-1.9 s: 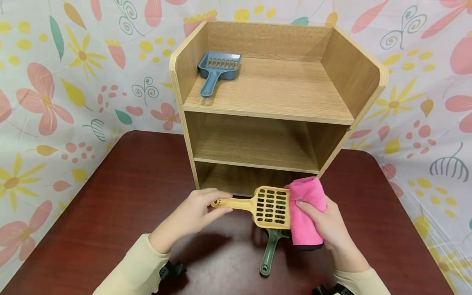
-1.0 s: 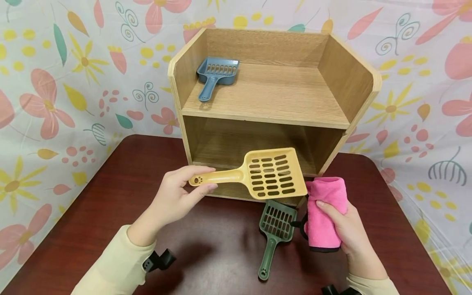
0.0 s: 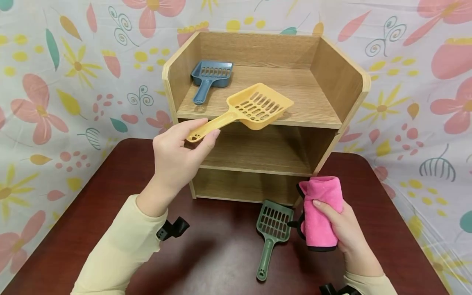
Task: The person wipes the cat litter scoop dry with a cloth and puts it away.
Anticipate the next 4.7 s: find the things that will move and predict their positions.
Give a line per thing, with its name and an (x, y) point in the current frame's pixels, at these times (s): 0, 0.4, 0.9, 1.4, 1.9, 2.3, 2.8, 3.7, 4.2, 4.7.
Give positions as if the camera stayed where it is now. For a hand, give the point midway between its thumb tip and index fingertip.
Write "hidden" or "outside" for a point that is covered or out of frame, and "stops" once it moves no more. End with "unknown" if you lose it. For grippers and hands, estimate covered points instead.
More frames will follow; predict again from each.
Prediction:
yellow litter scoop: (249, 110) (247, 99) (246, 99) (247, 92) (248, 88) (250, 83) stops
left hand: (220, 126) (231, 120) (244, 128) (254, 121) (258, 111) (258, 105) (259, 100) (253, 118) (249, 149) (253, 177)

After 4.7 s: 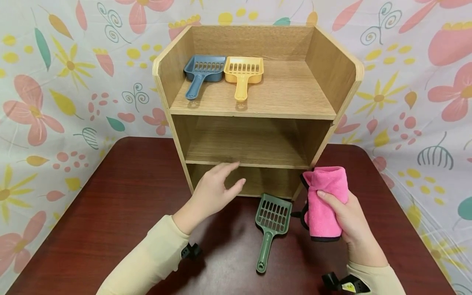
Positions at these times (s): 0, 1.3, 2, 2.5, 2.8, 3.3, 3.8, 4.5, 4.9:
green litter scoop: (271, 223) (271, 223) (271, 223) (272, 223) (269, 223) (261, 220) (252, 218) (250, 211) (256, 208)
pink cloth with black trim: (326, 203) (327, 203) (326, 203) (327, 203) (327, 203) (326, 203) (327, 203) (316, 210) (304, 214)
left hand: (249, 172) (259, 214) (267, 226) (272, 229) (271, 228) (260, 225) (246, 228) (242, 219) (247, 216)
right hand: (327, 189) (328, 189) (328, 189) (328, 189) (328, 189) (327, 189) (328, 189) (318, 197) unknown

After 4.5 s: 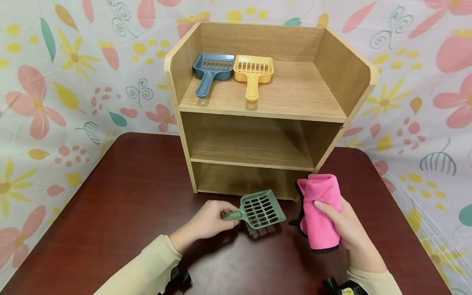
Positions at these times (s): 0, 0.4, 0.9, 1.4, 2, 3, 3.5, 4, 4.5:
green litter scoop: (255, 211) (262, 209) (266, 212) (271, 205) (267, 211) (263, 236) (267, 226) (264, 217) (267, 238)
pink cloth with black trim: (321, 212) (309, 215) (295, 219) (296, 217) (300, 213) (286, 225) (292, 218) (299, 218) (289, 227)
left hand: (246, 219) (252, 216) (259, 215) (259, 205) (256, 211) (254, 223) (254, 216) (251, 212) (256, 224)

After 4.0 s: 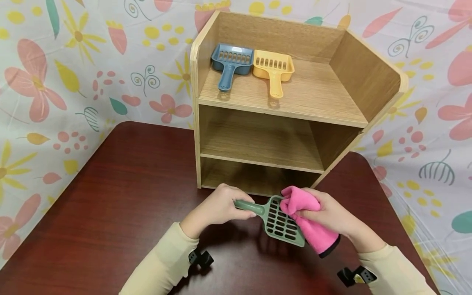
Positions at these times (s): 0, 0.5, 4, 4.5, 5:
green litter scoop: (275, 217) (279, 238) (276, 204) stops
pink cloth with black trim: (309, 219) (300, 228) hidden hidden (306, 215)
left hand: (262, 212) (267, 223) (261, 203) stops
right hand: (297, 205) (283, 217) unknown

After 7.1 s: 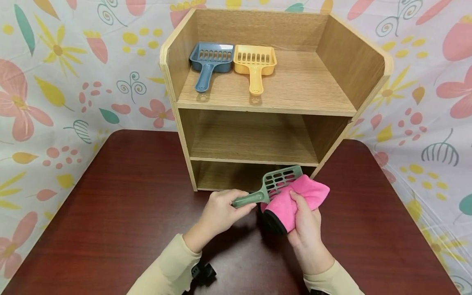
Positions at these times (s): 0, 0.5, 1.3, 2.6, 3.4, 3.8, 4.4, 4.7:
green litter scoop: (274, 188) (274, 189) (278, 188) (264, 193) (276, 189) (276, 192) (271, 204) (273, 213)
pink cloth with black trim: (294, 202) (295, 203) (287, 207) (295, 202) (288, 207) (290, 208) (302, 212) (304, 210)
left hand: (258, 202) (262, 204) (264, 206) (249, 200) (263, 207) (262, 207) (257, 211) (258, 215)
right hand: (302, 187) (300, 189) (291, 194) (298, 189) (290, 195) (295, 194) (301, 200) (300, 199)

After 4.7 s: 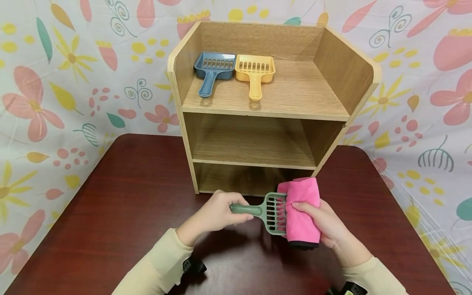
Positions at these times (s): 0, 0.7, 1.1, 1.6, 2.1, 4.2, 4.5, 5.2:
green litter scoop: (271, 213) (276, 214) (275, 224) (271, 240) (275, 228) (281, 206) (279, 194) (285, 195)
pink cloth with black trim: (302, 211) (306, 210) (301, 223) (289, 230) (293, 218) hidden (310, 216) (300, 206)
left hand: (257, 215) (255, 213) (256, 216) (261, 219) (259, 210) (256, 201) (255, 199) (273, 223)
right hand: (298, 201) (300, 201) (291, 209) (281, 220) (287, 205) unknown

